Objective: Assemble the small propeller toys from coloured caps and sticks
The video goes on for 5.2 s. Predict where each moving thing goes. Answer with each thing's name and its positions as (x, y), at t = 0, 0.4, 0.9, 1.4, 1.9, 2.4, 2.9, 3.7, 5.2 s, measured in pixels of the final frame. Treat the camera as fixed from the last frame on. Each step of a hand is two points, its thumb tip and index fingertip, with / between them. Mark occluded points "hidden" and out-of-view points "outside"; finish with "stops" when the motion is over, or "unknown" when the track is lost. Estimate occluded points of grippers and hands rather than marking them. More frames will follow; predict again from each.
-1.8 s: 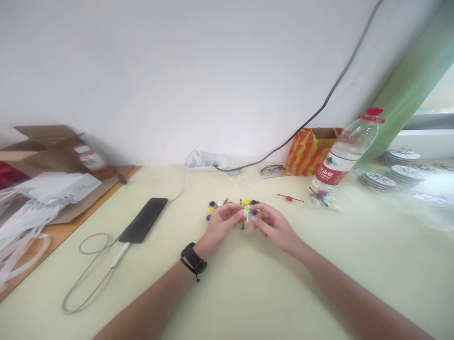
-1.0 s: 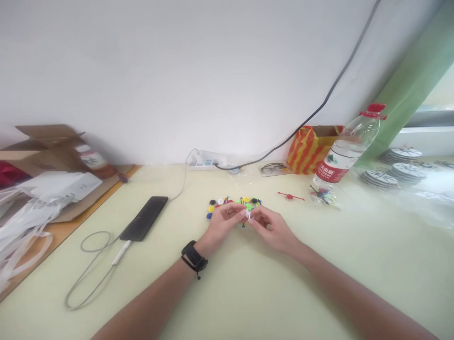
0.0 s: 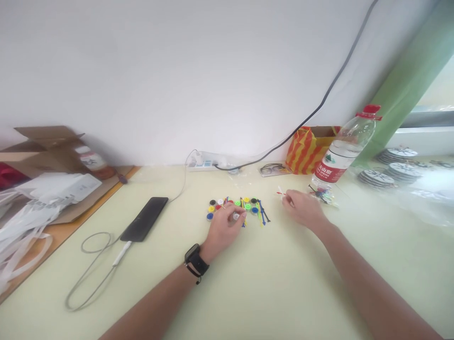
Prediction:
blue stick: (262, 214) (262, 214) (263, 214) (263, 206) (259, 207) (258, 210) (256, 206) (248, 217) (246, 219)
blue cap: (255, 211) (255, 211) (255, 211) (255, 211) (255, 211) (255, 211) (246, 212) (248, 216) (245, 217)
left hand: (244, 214)/(245, 216) (248, 223)/(250, 223) (245, 228)/(252, 222) (246, 225)/(255, 223) (246, 222)/(253, 221) (247, 222)/(252, 212) (250, 217)/(251, 209) (252, 221)/(255, 214) (252, 220)/(248, 217)
right hand: (285, 198)/(289, 205) (273, 205)/(273, 205) (268, 212)/(264, 215) (270, 205)/(266, 208) (261, 212)/(255, 206) (259, 216)/(256, 215) (259, 212)/(256, 212) (255, 217)/(247, 213) (263, 218)/(256, 216)

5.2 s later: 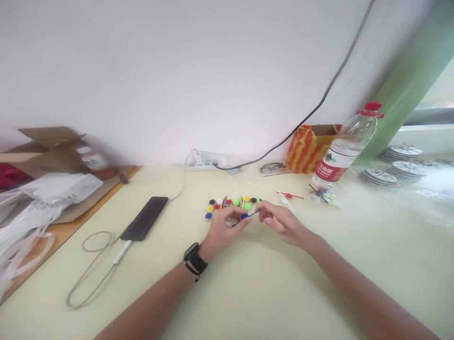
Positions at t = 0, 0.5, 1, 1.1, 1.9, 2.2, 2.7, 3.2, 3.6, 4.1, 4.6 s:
right hand: (262, 218)/(255, 215) (259, 209)/(256, 197) (258, 209)/(254, 203) (258, 209)/(254, 202) (260, 206)/(255, 212) (262, 208)/(264, 227) (253, 218)/(249, 207) (261, 211)/(265, 231) (252, 218)/(251, 212) (261, 210)/(265, 231) (253, 218)/(251, 213)

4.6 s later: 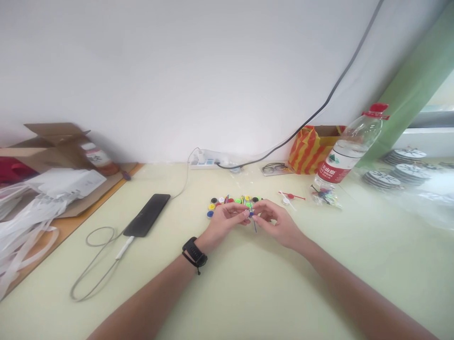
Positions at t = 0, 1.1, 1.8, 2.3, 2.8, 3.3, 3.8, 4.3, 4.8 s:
blue stick: (253, 215) (252, 214) (251, 217) (266, 201) (276, 201) (286, 198) stops
blue cap: (251, 213) (250, 213) (250, 216) (265, 203) (278, 205) (287, 199) stops
lime green stick: (262, 209) (262, 209) (262, 209) (262, 209) (262, 209) (262, 209) (262, 209) (262, 209) (266, 227)
lime green cap: (250, 205) (250, 205) (250, 205) (250, 205) (250, 205) hidden hidden hidden (249, 217)
black stick: (263, 203) (263, 203) (263, 203) (263, 203) (263, 203) (263, 203) (265, 215) stops
left hand: (250, 214)/(251, 210) (249, 213)/(249, 211) (250, 215)/(251, 212) (246, 208)/(248, 210) (247, 213)/(250, 212) (253, 226)/(257, 211) (254, 229)/(261, 214) (251, 226)/(257, 226) (253, 221)/(252, 217)
right hand: (255, 217)/(253, 211) (256, 216)/(253, 203) (253, 217)/(256, 224) (267, 203)/(273, 214) (279, 206)/(280, 209) (285, 198)/(286, 198) (265, 212)/(257, 209) (268, 210)/(265, 211) (273, 219)/(273, 225)

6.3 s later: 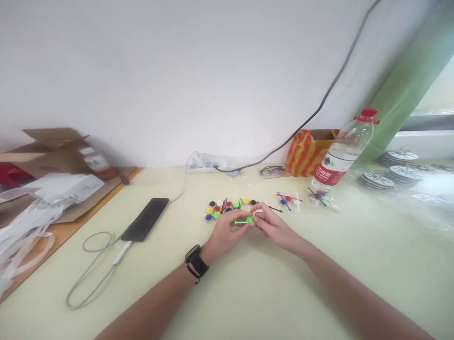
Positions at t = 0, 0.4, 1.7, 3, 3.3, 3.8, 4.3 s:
lime green stick: (245, 222) (244, 219) (254, 228) (252, 219) (250, 220) (249, 214) (250, 215)
left hand: (255, 225)/(257, 218) (253, 222)/(255, 216) (254, 225)/(254, 225) (248, 216)/(248, 211) stops
right hand: (253, 217)/(253, 216) (255, 213)/(252, 211) (256, 212)/(253, 209) (255, 215)/(263, 223) (253, 219)/(254, 222) (259, 212)/(275, 232) (254, 220)/(253, 214)

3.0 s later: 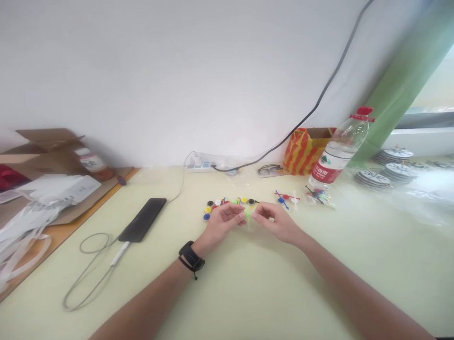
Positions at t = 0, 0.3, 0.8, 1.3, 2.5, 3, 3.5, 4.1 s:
right hand: (253, 214)/(260, 222) (250, 218)/(251, 221) (256, 211)/(272, 231) (251, 219)/(250, 213) (254, 214)/(251, 194) (257, 208)/(266, 223) (252, 217)/(249, 199) (249, 217)/(252, 220)

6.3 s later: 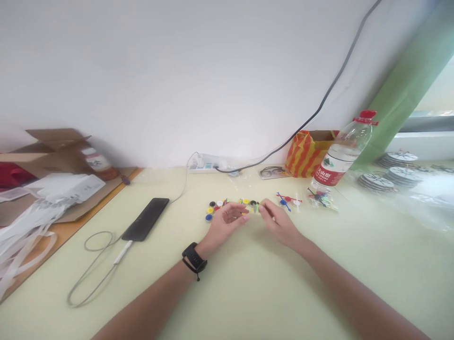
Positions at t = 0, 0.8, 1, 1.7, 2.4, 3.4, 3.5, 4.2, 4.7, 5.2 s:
lime green stick: (256, 208) (279, 202) stops
lime green cap: (256, 208) (279, 202) stops
left hand: (250, 217)/(247, 210) (251, 231)/(254, 219) (252, 233)/(256, 220) (249, 231)/(252, 220) (247, 226)/(250, 224) (252, 232)/(252, 216) (252, 232)/(254, 216) (249, 227)/(255, 219) (242, 214)/(245, 205) (244, 220)/(247, 209)
right hand: (261, 207)/(265, 218) (277, 203)/(276, 202) (261, 217)/(252, 211) (260, 218)/(261, 221) (264, 215)/(258, 212) (262, 218)/(256, 210) (262, 218)/(256, 210) (260, 215)/(254, 208) (259, 218)/(254, 208) (260, 212)/(271, 225)

